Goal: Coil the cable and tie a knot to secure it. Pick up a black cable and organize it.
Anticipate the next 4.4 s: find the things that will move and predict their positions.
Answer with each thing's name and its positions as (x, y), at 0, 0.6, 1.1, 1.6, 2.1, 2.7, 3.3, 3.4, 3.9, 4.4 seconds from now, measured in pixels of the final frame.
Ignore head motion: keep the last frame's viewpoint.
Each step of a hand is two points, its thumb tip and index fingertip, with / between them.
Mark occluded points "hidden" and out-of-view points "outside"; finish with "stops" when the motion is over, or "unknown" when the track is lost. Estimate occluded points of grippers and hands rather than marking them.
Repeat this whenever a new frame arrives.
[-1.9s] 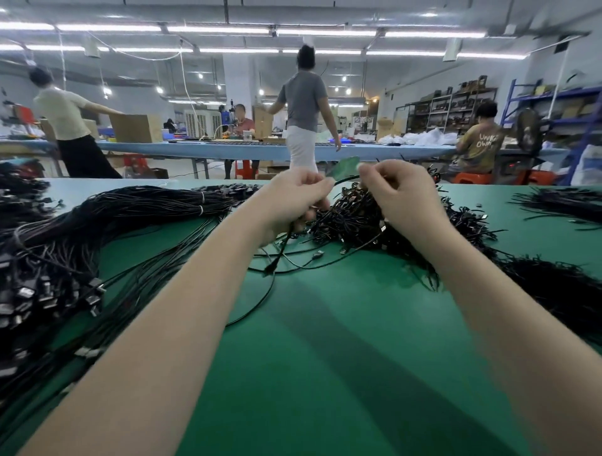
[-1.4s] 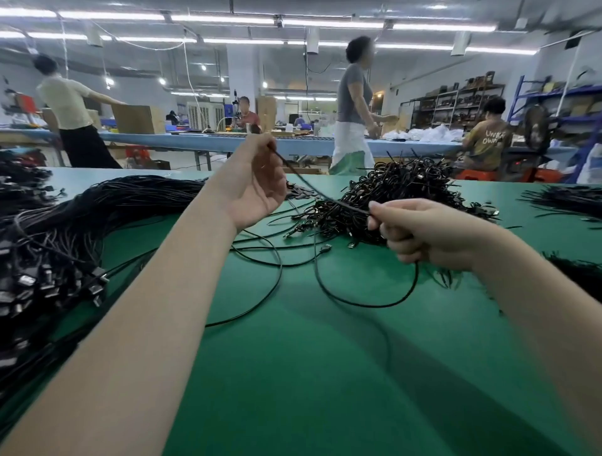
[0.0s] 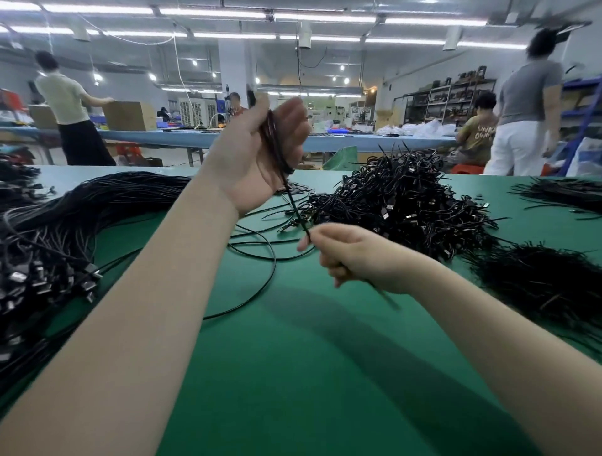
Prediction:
black USB cable: (279, 160) (304, 171) (325, 215) (328, 205) (343, 229) (367, 266) (343, 251) (338, 248) (323, 237) (333, 248)
black twist tie: hidden hidden hidden hidden hidden hidden hidden hidden (333, 237) (334, 255)
left hand: (272, 100)/(305, 102) (302, 131)/(333, 142) (332, 174)/(340, 189) (337, 174)/(347, 193) (337, 224)/(334, 210) (352, 269)/(342, 274) (333, 258)/(328, 277) (330, 254)/(325, 273) (321, 243)/(316, 263) (334, 255)/(323, 270)
right hand: (308, 235)/(300, 254) (312, 209)/(303, 231) (332, 203)/(328, 211) (321, 203)/(319, 227) (349, 241)/(355, 261) (406, 263)/(413, 247) (523, 266)/(535, 266) (521, 265)/(536, 263) (336, 237)/(338, 238) (336, 246)/(337, 250)

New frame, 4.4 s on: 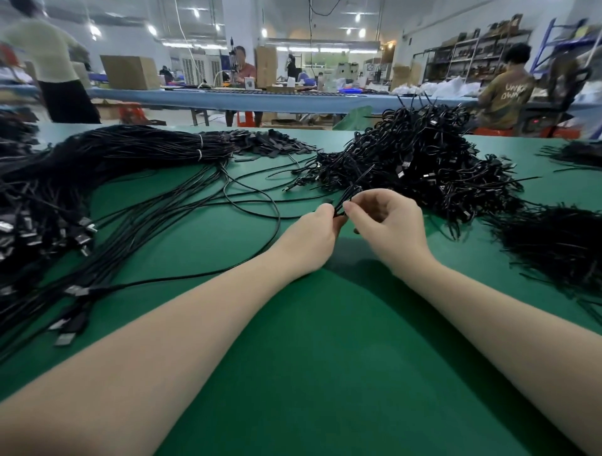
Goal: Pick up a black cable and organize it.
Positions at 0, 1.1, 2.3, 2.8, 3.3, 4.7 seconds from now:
black USB cable: (342, 205) (368, 191) (335, 218) (339, 211) (343, 206) (343, 211)
black twist tie: (342, 212) (367, 206) (344, 217) (342, 215) (341, 215) (349, 206)
left hand: (343, 213)/(330, 229) (361, 200)/(355, 222) (341, 200)/(351, 216) (339, 205)/(348, 206) (336, 205)/(346, 206) (343, 192)/(335, 201)
right hand: (346, 202)/(346, 206) (367, 204)/(367, 207) (345, 216)/(349, 226) (343, 214)/(341, 228) (345, 217)/(343, 226) (360, 204)/(361, 215)

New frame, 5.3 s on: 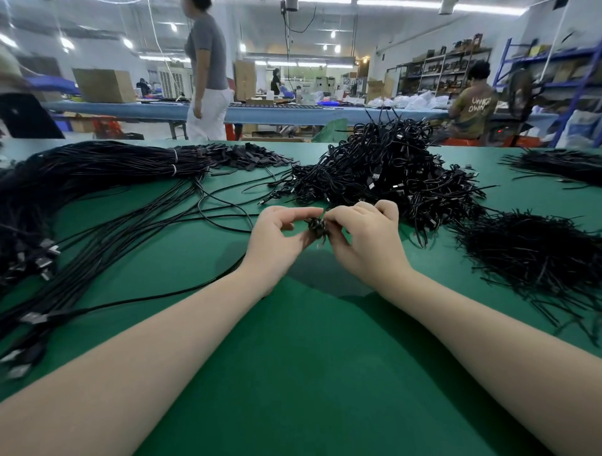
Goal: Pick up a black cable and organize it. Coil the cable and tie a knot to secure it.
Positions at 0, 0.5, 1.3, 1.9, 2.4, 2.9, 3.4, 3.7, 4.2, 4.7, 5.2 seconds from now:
black USB cable: (317, 228) (314, 231) (316, 219) (316, 227) (316, 221) (321, 231) (310, 232) (315, 231) (309, 238) (362, 72) hidden
left hand: (317, 229)/(323, 208) (314, 217)/(308, 204) (323, 218)/(324, 217) (307, 222)/(318, 213) (319, 216)/(318, 224) (320, 219)/(325, 236) (312, 222)/(324, 232) (316, 210)/(320, 224) (327, 227)/(318, 236) (289, 202)/(311, 213) (208, 239)/(216, 233)
right hand: (331, 222)/(328, 226) (346, 214)/(343, 226) (336, 212)/(335, 226) (339, 214)/(339, 226) (339, 206)/(339, 221) (354, 211)/(353, 228) (354, 214)/(344, 222) (334, 210)/(329, 213) (336, 214)/(322, 218) (410, 100)/(400, 79) (324, 243)/(327, 242)

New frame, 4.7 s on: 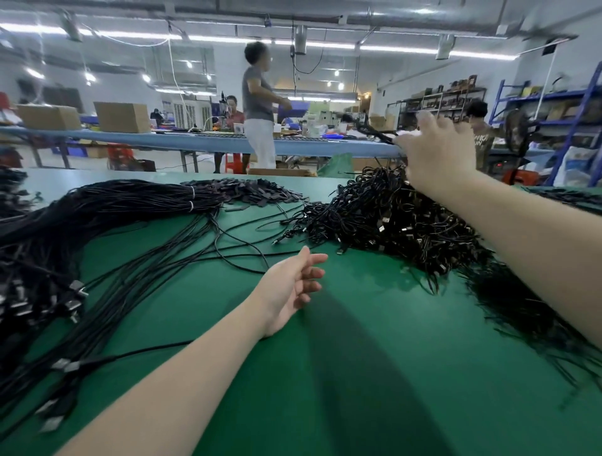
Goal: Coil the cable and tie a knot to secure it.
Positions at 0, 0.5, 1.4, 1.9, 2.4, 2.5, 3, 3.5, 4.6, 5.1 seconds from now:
black USB cable: (265, 261) (265, 261) (300, 273) (332, 243) (295, 260) (323, 214) (302, 258) (311, 202) (333, 248) (339, 248)
left hand: (306, 249)/(327, 259) (228, 282)/(234, 275) (269, 259)/(271, 263) (329, 186)/(344, 211) (323, 235)/(327, 280) (314, 193)/(327, 227) (340, 248)/(335, 285) (309, 147)/(309, 174) (337, 207)/(342, 231) (342, 215)/(353, 236)
right hand: (419, 158)/(409, 139) (338, 287)/(341, 285) (313, 284)/(311, 247) (330, 256)/(320, 271) (322, 229)/(331, 262) (330, 214)/(319, 241) (337, 238)/(359, 264) (333, 261)/(337, 288) (338, 243)/(327, 249) (322, 251)/(338, 269)

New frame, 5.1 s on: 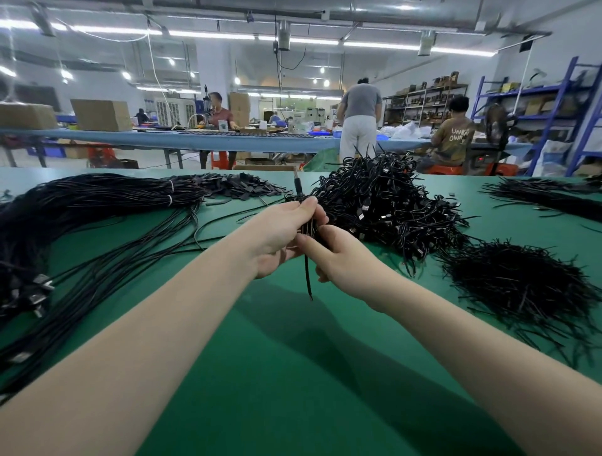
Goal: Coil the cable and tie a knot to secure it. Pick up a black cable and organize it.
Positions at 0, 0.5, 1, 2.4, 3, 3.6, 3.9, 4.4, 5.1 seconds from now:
black USB cable: (309, 228) (317, 242) (327, 235) (309, 246) (307, 243) (315, 246) (318, 264) (355, 267) (309, 245)
black twist tie: hidden hidden hidden hidden hidden (323, 271) (332, 273) (350, 277) (310, 252)
left hand: (315, 198)/(325, 218) (318, 222)/(332, 239) (309, 213)/(307, 240) (304, 253)/(291, 277) (306, 249)/(295, 274) (316, 260)/(302, 276) (324, 267)/(312, 275) (343, 273)/(327, 282) (301, 241)/(301, 247)
right hand: (294, 234)/(310, 251) (313, 246)/(314, 265) (327, 243)/(333, 264) (473, 262)/(471, 259) (464, 223)/(464, 233) (307, 240)/(314, 237) (304, 246)/(310, 246) (336, 254)/(352, 264) (311, 241)/(309, 255)

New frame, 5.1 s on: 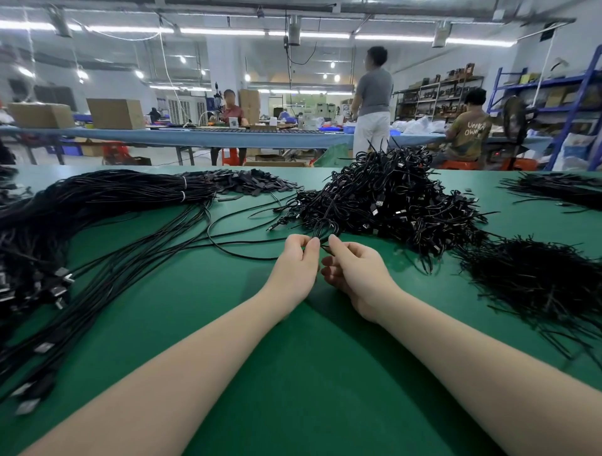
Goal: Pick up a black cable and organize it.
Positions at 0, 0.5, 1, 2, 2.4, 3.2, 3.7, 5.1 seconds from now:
black USB cable: (324, 241) (329, 237) (334, 240) (326, 236) (326, 257) (321, 262) (321, 242) (328, 246)
left hand: (315, 236)/(316, 243) (318, 240)/(321, 251) (322, 240)/(323, 254) (320, 240)/(320, 247) (321, 237)/(331, 266) (305, 255)/(329, 239) (330, 250)/(334, 247) (329, 250)/(328, 243)
right hand: (326, 236)/(323, 250) (321, 254)/(324, 258) (330, 255)/(328, 261) (325, 251)/(328, 255) (340, 249)/(343, 254) (334, 255)/(334, 259) (336, 249)/(333, 249) (336, 250)/(329, 249)

